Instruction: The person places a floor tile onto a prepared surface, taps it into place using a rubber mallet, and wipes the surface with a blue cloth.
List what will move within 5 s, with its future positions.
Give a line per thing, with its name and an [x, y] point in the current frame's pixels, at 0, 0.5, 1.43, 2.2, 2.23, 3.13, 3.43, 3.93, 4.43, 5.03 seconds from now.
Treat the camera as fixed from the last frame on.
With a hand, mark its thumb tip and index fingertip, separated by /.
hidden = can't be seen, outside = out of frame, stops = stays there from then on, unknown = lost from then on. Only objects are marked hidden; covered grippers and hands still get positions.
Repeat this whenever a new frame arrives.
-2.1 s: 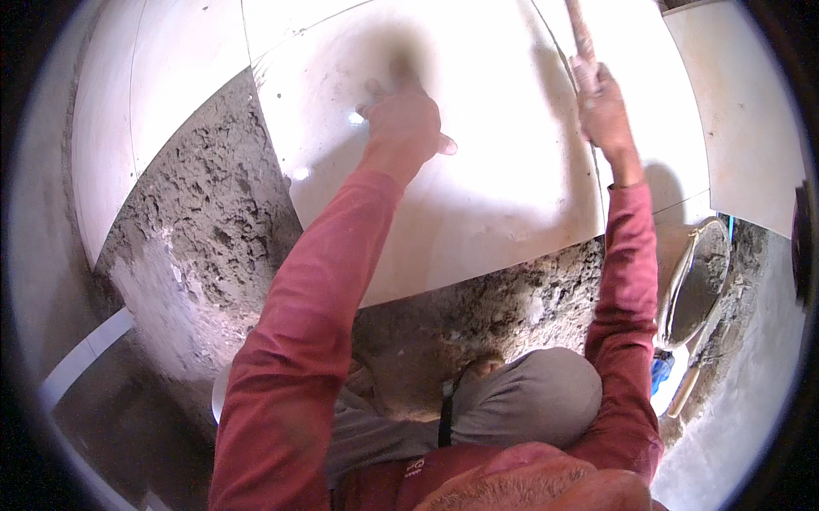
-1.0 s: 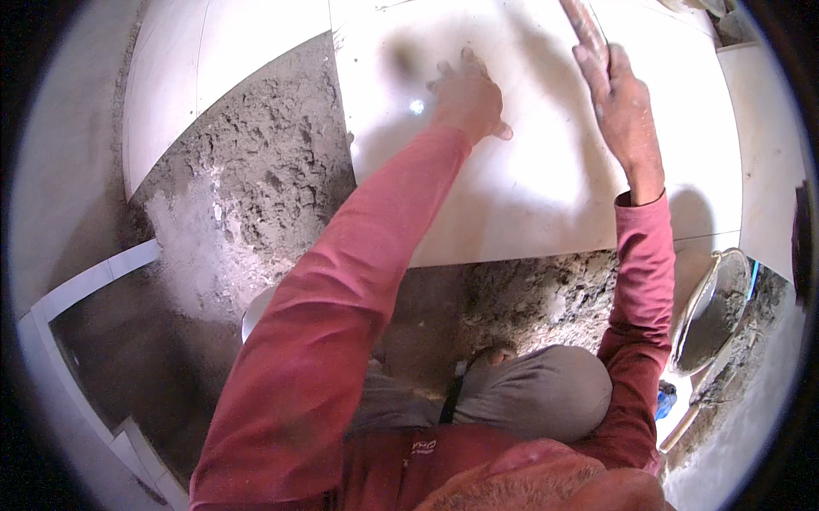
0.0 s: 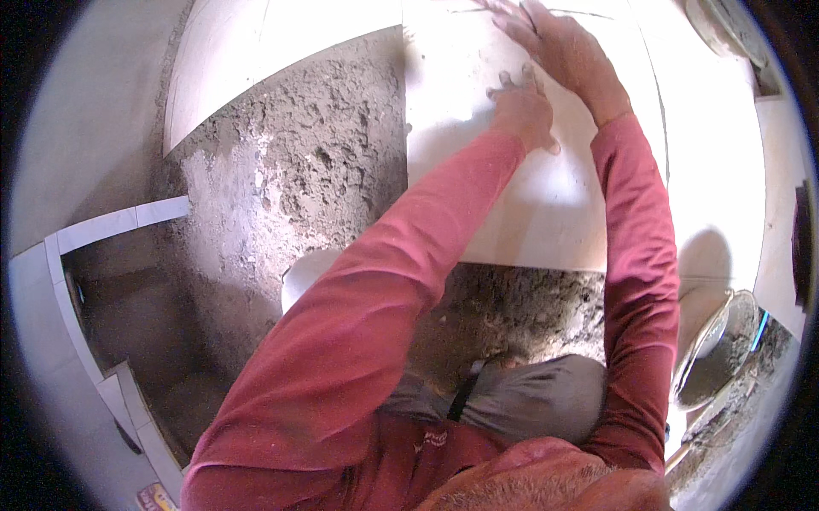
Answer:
rubber mallet with wooden handle: [496, 5] [505, 5] [662, 109] [635, 137] [629, 158] [647, 398] stops
blue cloth: [654, 439] [654, 439] [654, 439] [654, 439] [654, 439] [645, 444] [657, 479] [758, 339] [462, 19] [670, 75]
left hand: [552, 151]/[535, 89] [552, 153]/[532, 87] [547, 146]/[530, 72] [541, 142]/[524, 81] [540, 142]/[523, 81] [545, 144]/[527, 73] [556, 142]/[534, 72] [562, 132]/[537, 75] [555, 128]/[533, 79] [557, 135]/[534, 83]
right hand: [516, 41]/[517, 17] [501, 35]/[502, 15] [649, 143]/[651, 148] [627, 202]/[635, 210] [625, 200]/[632, 211] [636, 436]/[646, 447] [655, 496]/[657, 501] [726, 279]/[737, 259] [389, 36]/[388, 24] [654, 37]/[665, 41]

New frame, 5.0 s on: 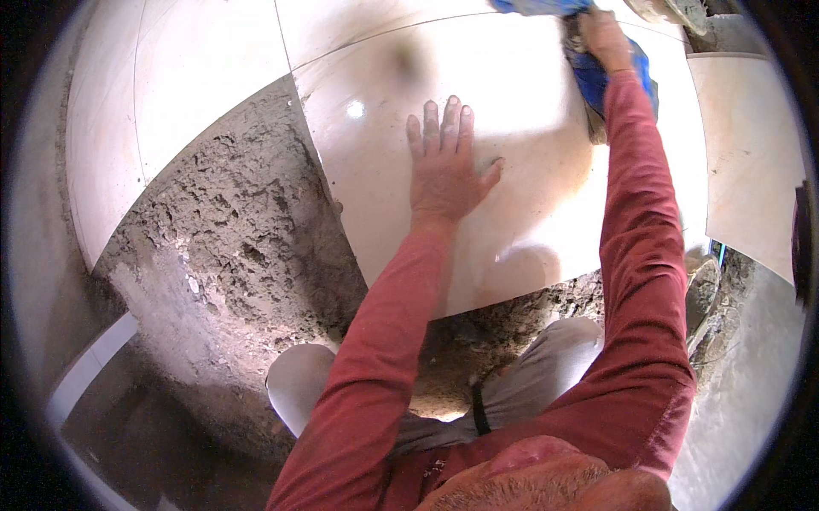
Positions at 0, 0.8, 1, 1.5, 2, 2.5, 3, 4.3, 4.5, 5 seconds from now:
blue cloth: [599, 54] [639, 174] [630, 236] [676, 187] [570, 66] [352, 64] [593, 48] [599, 86] [617, 142] [616, 338]
left hand: [499, 164]/[465, 111] [488, 156]/[466, 107] [485, 154]/[465, 106] [487, 153]/[460, 104] [498, 162]/[465, 111] [491, 161]/[465, 110] [496, 162]/[467, 111] [488, 156]/[464, 109] [485, 152]/[465, 107] [479, 142]/[462, 99]
right hand: [581, 18]/[592, 18] [597, 156]/[621, 135] [606, 232]/[629, 217] [703, 168]/[712, 154] [496, 13]/[513, 5] [267, 81]/[264, 71] [572, 5]/outside [586, 34]/[593, 29] [609, 117]/[618, 105] [612, 361]/[620, 349]

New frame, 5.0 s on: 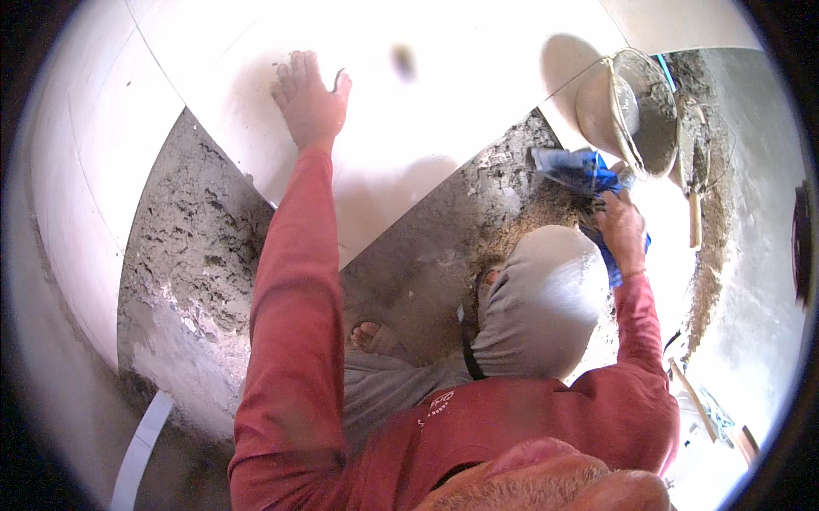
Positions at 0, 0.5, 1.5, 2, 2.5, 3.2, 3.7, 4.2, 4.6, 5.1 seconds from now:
blue cloth: [595, 192] [432, 10] [484, 14] [245, 251] outside [575, 21] stops
left hand: [341, 75]/[307, 51] [325, 76]/[306, 55] [408, 115]/[398, 89] [433, 126]/[414, 100] [428, 123]/[411, 98] [329, 92]/[311, 75] [203, 74]/[191, 76] [432, 21]/outside [463, 49]/[464, 24] [510, 113]/[517, 85]
right hand: [603, 216]/[605, 199] outside outside [219, 274]/[206, 258] outside [429, 62]/[456, 26] [426, 60]/[457, 25] [452, 48]/[458, 35] [493, 35]/[486, 30] [588, 197]/[594, 184]

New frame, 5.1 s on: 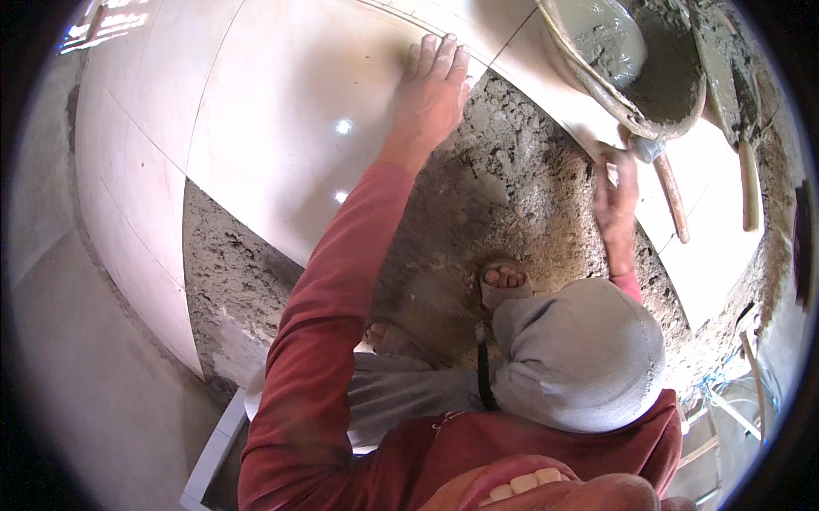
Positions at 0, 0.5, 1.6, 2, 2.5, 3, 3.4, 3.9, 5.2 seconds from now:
rubber mallet with wooden handle: [667, 181] [658, 160] [434, 130] [445, 140] [414, 127] [369, 251] [339, 257] [385, 193] [302, 95]
left hand: [468, 83]/[464, 47] [449, 61]/[435, 32] [380, 161]/[337, 115] unknown
right hand: [598, 164]/[601, 146] [667, 195]/[680, 180] [470, 151]/[491, 129] [464, 158]/[491, 138] [456, 162]/[474, 136] [425, 237]/[441, 220] [403, 248]/[416, 226] [429, 205]/[451, 192] [370, 109]/[385, 84]

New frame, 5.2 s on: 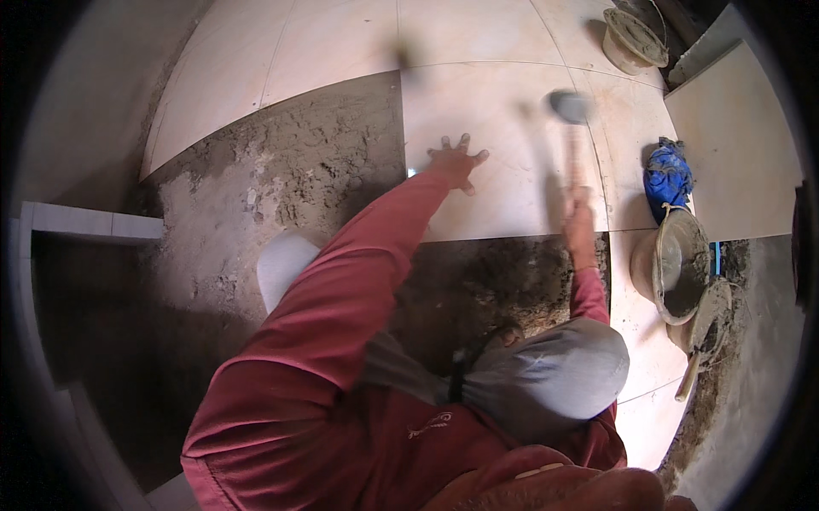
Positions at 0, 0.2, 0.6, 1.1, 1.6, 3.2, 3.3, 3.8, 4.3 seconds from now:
rubber mallet with wooden handle: [575, 153] [572, 124] [543, 150] [604, 174] [609, 196] hidden hidden hidden [647, 358]
blue cloth: [667, 179] [667, 179] [667, 179] [667, 179] hidden [662, 169] [627, 123] [601, 134] [613, 252]
left hand: [469, 194]/[487, 152] [469, 191]/[487, 149] [469, 194]/[488, 152] [460, 189]/[477, 149] [457, 185]/[471, 144] [497, 174]/[487, 143] [498, 177]/[488, 144] [497, 176]/[487, 144] [495, 170]/[487, 139]
right hand: [568, 189]/[578, 188] [563, 175]/[570, 183] [533, 187]/[547, 180] [570, 227]/[586, 229] [568, 245]/[582, 240] [651, 134]/[667, 136] [618, 88]/[632, 82] [574, 95]/[585, 83] [598, 266]/[611, 261]

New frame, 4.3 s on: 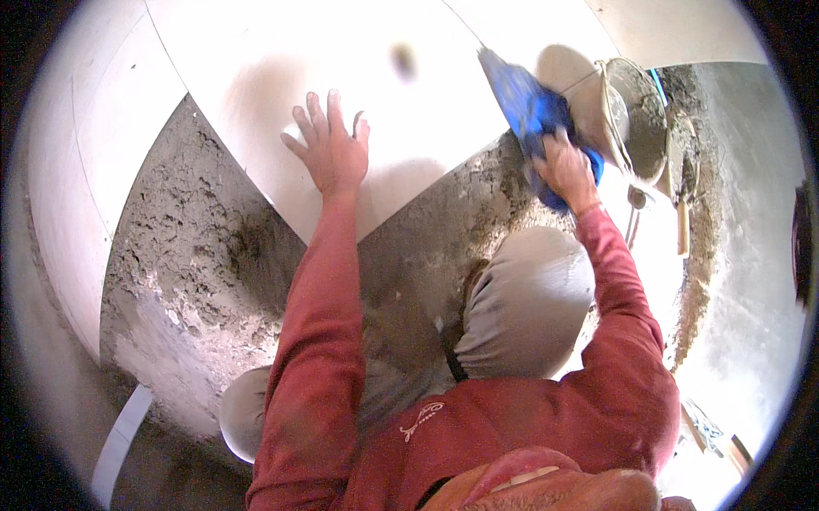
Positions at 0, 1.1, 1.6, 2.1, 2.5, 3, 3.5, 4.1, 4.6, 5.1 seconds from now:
blue cloth: [544, 128] outside [458, 24] [553, 139] [529, 106] outside [485, 58] [549, 65] [270, 24] [184, 97]
right hand: [537, 155]/[549, 142] [371, 0]/outside [439, 39]/[457, 5] [560, 185]/[574, 162] [517, 108]/[529, 77] outside [463, 48]/[477, 32] [560, 54]/[557, 47] [239, 43]/[246, 30] [151, 60]/[150, 43]

